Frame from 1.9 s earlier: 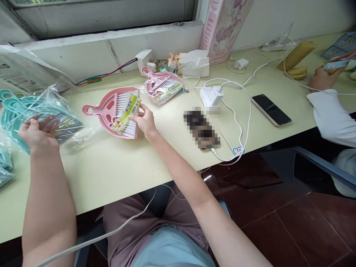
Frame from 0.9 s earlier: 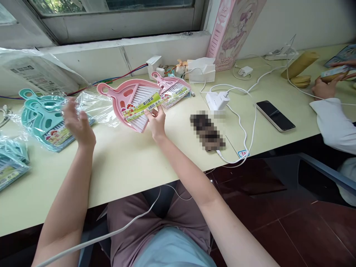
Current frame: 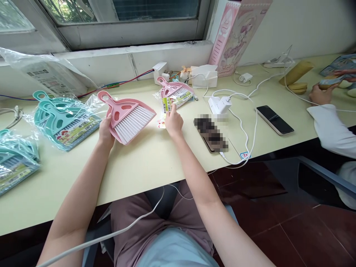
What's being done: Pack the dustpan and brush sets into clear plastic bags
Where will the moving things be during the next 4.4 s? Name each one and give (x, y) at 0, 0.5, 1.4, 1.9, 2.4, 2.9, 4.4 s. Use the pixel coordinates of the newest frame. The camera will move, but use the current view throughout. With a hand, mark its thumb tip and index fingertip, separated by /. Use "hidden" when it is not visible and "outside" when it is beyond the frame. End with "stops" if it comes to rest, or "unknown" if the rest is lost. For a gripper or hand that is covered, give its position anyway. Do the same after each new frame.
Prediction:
pink dustpan: (127, 118) (138, 128) (143, 136) (145, 134) (145, 133) (132, 131) (114, 124)
pink hand brush: (126, 117) (136, 126) (143, 133) (146, 131) (144, 131) (156, 127) (152, 125)
colorful paper label: (165, 113) (172, 122) (172, 122) (172, 122) (172, 122) hidden hidden
left hand: (114, 114)/(117, 112) (130, 119)/(135, 120) (135, 122)/(142, 128) (135, 122)/(142, 128) (138, 127)/(143, 129) (121, 124)/(123, 129) (98, 118)/(102, 117)
right hand: (169, 113)/(169, 106) (147, 120)/(146, 117) (147, 119)/(149, 125) (150, 117)/(151, 126) (147, 119)/(151, 124) (156, 111)/(157, 119) (152, 114)/(153, 111)

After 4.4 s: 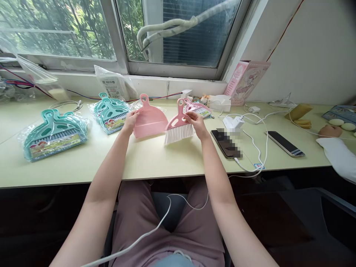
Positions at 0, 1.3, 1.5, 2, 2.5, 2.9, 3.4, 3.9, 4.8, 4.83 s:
pink dustpan: (150, 120) (171, 127) (171, 128) (172, 128) (171, 128) (157, 119) (153, 119) (157, 116) (160, 114) (160, 114)
pink hand brush: (180, 125) (170, 127) (170, 128) (172, 128) (171, 128) (157, 119) (152, 119) (157, 115) (160, 113) (160, 113)
colorful paper label: hidden hidden hidden hidden hidden (187, 122) (177, 132) (179, 131) (185, 132) (185, 132)
left hand: (143, 112)/(143, 113) (168, 120)/(167, 123) (169, 121)/(168, 123) (170, 121)/(168, 124) (169, 120)/(169, 121) (155, 118)/(151, 116) (151, 118)/(147, 115) (154, 117)/(150, 108) (156, 119)/(152, 109) (156, 120)/(152, 109)
right hand: (183, 115)/(182, 115) (173, 118)/(174, 118) (173, 119)/(174, 118) (174, 120)/(176, 116) (175, 117)/(175, 117) (185, 128)/(188, 123) (177, 131)/(178, 128) (181, 135)/(180, 127) (187, 136)/(187, 124) (187, 136)/(187, 124)

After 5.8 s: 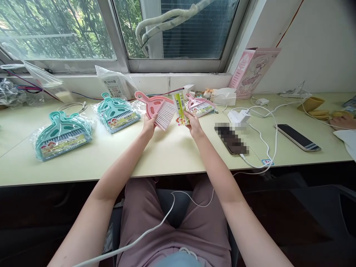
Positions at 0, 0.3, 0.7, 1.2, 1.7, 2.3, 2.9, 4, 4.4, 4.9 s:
pink dustpan: (160, 110) (162, 110) (165, 111) (168, 111) (169, 111) (170, 112) (187, 108) (178, 125) (178, 119) (182, 114)
pink hand brush: (160, 110) (162, 110) (165, 111) (168, 111) (169, 111) (170, 111) (186, 107) (178, 124) (179, 119) (182, 114)
colorful paper label: (180, 109) (178, 115) (175, 118) (176, 119) (176, 120) (176, 117) (191, 114) (189, 123) (188, 120) (189, 116)
clear plastic bag: (139, 106) (139, 106) (139, 106) (139, 106) (139, 106) (139, 106) (163, 123) (156, 112) (159, 115) (159, 106)
left hand: (159, 112)/(154, 108) (162, 114)/(157, 109) (163, 114)/(159, 110) (169, 122)/(162, 111) (170, 123)/(164, 110) (157, 111)/(164, 110) (163, 119)/(161, 121) (150, 116)/(151, 112) (154, 115)/(158, 110) (156, 115)/(159, 109)
right hand: (183, 112)/(183, 111) (175, 118)/(178, 117) (171, 119)/(177, 121) (175, 121)/(178, 124) (176, 119)/(180, 116) (174, 120)/(178, 118) (187, 117)/(190, 112) (187, 127)/(187, 122) (185, 123)/(187, 117) (184, 120)/(187, 116)

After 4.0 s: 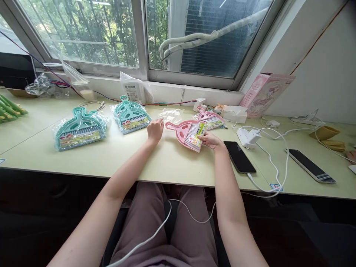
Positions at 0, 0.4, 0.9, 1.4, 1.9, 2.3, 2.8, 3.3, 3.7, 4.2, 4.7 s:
pink dustpan: (187, 134) (188, 129) (193, 125) (191, 119) (182, 121) (175, 126) (185, 121) (187, 119) (186, 119) (187, 119) (189, 121)
pink hand brush: (188, 133) (189, 129) (193, 125) (191, 118) (182, 121) (175, 126) (185, 120) (187, 118) (186, 119) (187, 119) (190, 120)
colorful paper label: (199, 134) (198, 131) (199, 128) (197, 124) (191, 127) (185, 130) (191, 127) (192, 127) (193, 127) (192, 128) (190, 133)
clear plastic bag: (170, 120) (173, 124) (174, 115) (175, 105) (163, 108) (168, 117) (180, 113) (185, 113) (186, 113) (186, 115) (189, 117)
left hand: (162, 122)/(164, 118) (167, 122)/(171, 117) (169, 122)/(172, 117) (173, 123)/(168, 113) (147, 110)/(164, 109) (156, 111)/(173, 116) (167, 114)/(178, 117) (184, 131)/(174, 117) (183, 131)/(176, 118) (185, 132)/(177, 116) (187, 134)/(179, 118)
right hand: (196, 137)/(196, 133) (195, 134)/(197, 128) (194, 131)/(197, 127) (192, 125)/(196, 122) (185, 128)/(189, 126) (179, 133)/(182, 130) (187, 129)/(191, 126) (189, 128)/(193, 125) (193, 125)/(193, 125) (190, 128)/(193, 126) (200, 126)/(196, 128)

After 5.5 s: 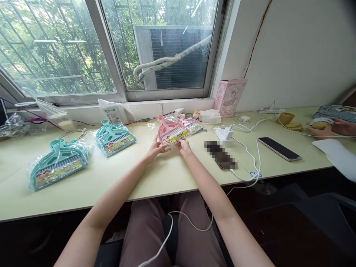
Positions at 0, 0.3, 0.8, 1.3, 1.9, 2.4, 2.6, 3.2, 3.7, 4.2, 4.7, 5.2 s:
pink dustpan: (171, 131) (174, 130) (152, 142) (158, 135) (167, 130) (168, 131) (167, 131) (167, 131) (168, 132) (152, 131) (152, 135) (152, 138)
pink hand brush: (171, 130) (174, 129) (152, 141) (158, 134) (167, 129) (167, 130) (167, 130) (167, 130) (168, 131) (152, 130) (152, 135) (152, 137)
colorful paper label: (176, 136) (178, 137) (164, 146) (166, 141) (173, 138) (173, 138) (173, 138) (173, 138) (172, 139) (156, 136) (154, 140) (153, 144)
clear plastic bag: (169, 131) (171, 131) (151, 141) (158, 135) (168, 131) (168, 132) (167, 132) (167, 132) (167, 133) (152, 133) (152, 138) (152, 140)
right hand: (175, 137)/(178, 136) (176, 136)/(179, 133) (161, 145)/(162, 143) (164, 140)/(165, 138) (172, 137)/(174, 133) (172, 139)/(174, 135) (172, 139)/(174, 135) (172, 138)/(174, 135) (172, 138)/(173, 137) (170, 136)/(168, 135) (172, 144)/(165, 132) (167, 141)/(165, 143)

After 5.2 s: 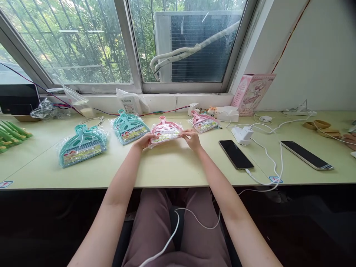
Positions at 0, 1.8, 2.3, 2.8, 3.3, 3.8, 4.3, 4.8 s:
pink dustpan: (166, 131) (185, 124) (185, 125) (183, 123) (182, 133) (178, 133) stops
pink hand brush: (166, 130) (185, 124) (185, 124) (183, 123) (182, 131) (178, 132) hidden hidden
colorful paper label: (166, 136) (185, 132) (185, 132) (183, 130) hidden hidden hidden hidden
clear plastic bag: (166, 133) (185, 125) (185, 126) (183, 124) (182, 133) (178, 133) stops
left hand: (159, 138)/(162, 134) (178, 136)/(178, 126) (180, 138)/(179, 133) (172, 129)/(175, 132) (174, 134)/(174, 138) (169, 129)/(169, 132) (173, 135)/(173, 136) (174, 135)/(175, 128)
right hand: (180, 134)/(178, 137) (199, 131)/(199, 127) (198, 132)/(199, 128) (194, 132)/(196, 127) (192, 132)/(196, 127) (179, 137)/(181, 135) (178, 136)/(177, 138) (182, 133)/(180, 135)

